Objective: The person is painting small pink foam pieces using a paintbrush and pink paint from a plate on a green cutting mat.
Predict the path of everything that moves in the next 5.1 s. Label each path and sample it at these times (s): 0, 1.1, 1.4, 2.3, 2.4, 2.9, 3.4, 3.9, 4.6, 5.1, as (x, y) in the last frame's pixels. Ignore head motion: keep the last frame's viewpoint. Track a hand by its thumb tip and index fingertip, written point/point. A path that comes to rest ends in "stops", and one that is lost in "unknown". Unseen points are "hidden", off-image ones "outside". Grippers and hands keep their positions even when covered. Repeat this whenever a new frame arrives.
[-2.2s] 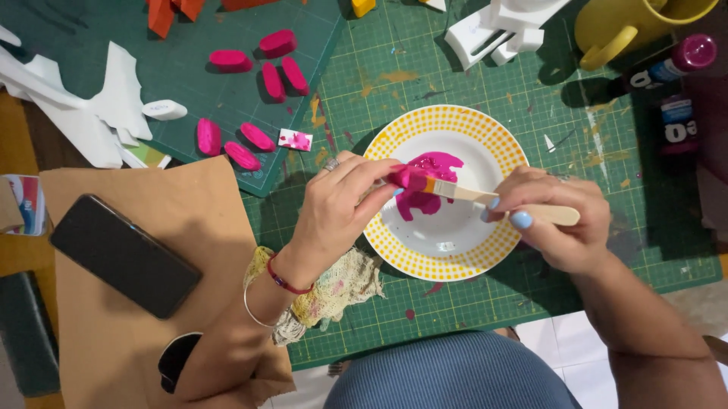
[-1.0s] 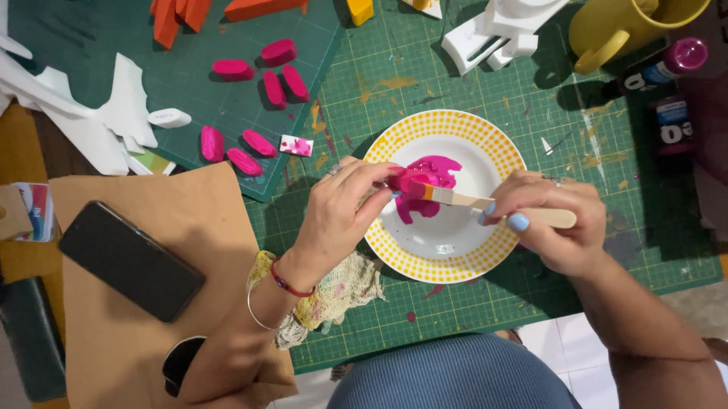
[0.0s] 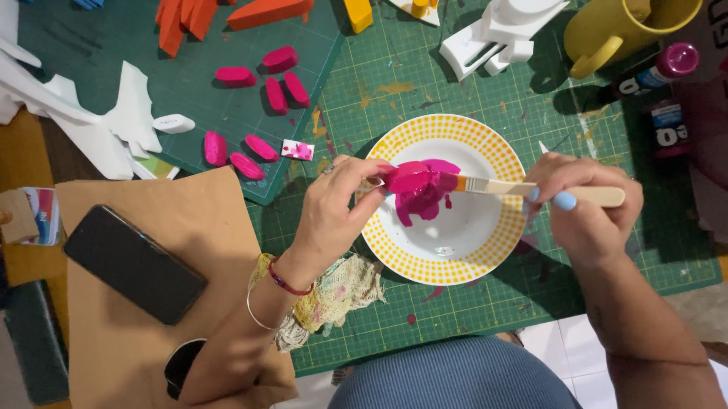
wooden-handled flat paintbrush: (530, 190) (519, 177) (507, 184) (543, 195) (527, 218) (539, 207) (494, 211) (487, 205) (479, 228) (482, 220)
pink oval foam piece: (408, 177) (423, 205) (425, 205) (408, 185) (409, 186) (404, 182) (402, 171) (396, 169) stops
left hand: (384, 187)/(388, 170) (413, 214)/(409, 211) (407, 214)/(410, 213) (381, 181)/(390, 181) (389, 183)/(392, 183) (384, 191)/(381, 173) (389, 188)/(389, 173) (387, 185)/(389, 161) (384, 181)/(382, 162) (389, 186)/(385, 168)
right hand: (558, 194)/(540, 196) (552, 174)/(533, 180) (535, 177)/(517, 189) (575, 200)/(552, 205) (558, 229)/(530, 234) (566, 217)/(542, 216) (521, 222)/(494, 215) (505, 232)/(484, 214) (497, 253)/(475, 239) (504, 246)/(482, 227)

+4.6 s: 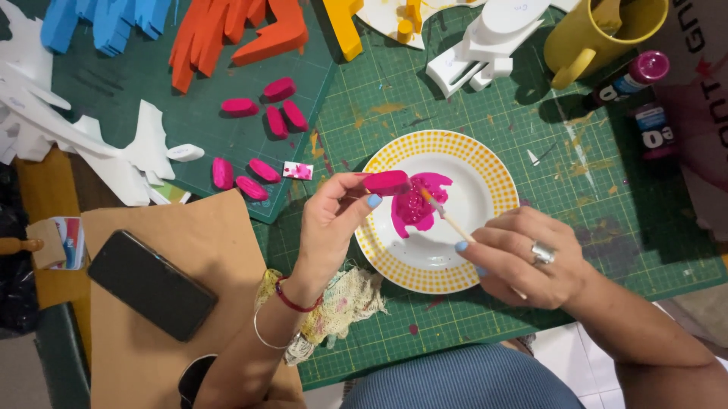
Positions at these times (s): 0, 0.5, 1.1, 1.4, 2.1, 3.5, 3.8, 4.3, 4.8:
wooden-handled flat paintbrush: (465, 236) (471, 229) (467, 227) (482, 210) (474, 201) (452, 218) (498, 203) (493, 213) (503, 204)
right hand: (484, 260)/(462, 247) (493, 254)/(471, 236) (487, 236)/(468, 233) (498, 216)/(484, 216) (487, 211)/(467, 208) (474, 226)/(455, 225) (519, 215)/(502, 209) (515, 226)/(499, 220) (522, 223)/(506, 211)

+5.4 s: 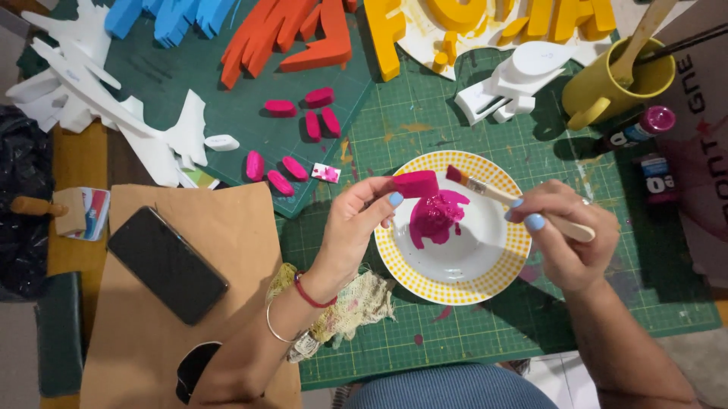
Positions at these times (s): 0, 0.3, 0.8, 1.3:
wooden-handled flat paintbrush: (518, 203) (498, 218) (471, 241) (491, 222)
right hand: (531, 217)/(515, 207) (508, 238)/(494, 229) (482, 260)/(469, 252) (510, 231)/(494, 227)

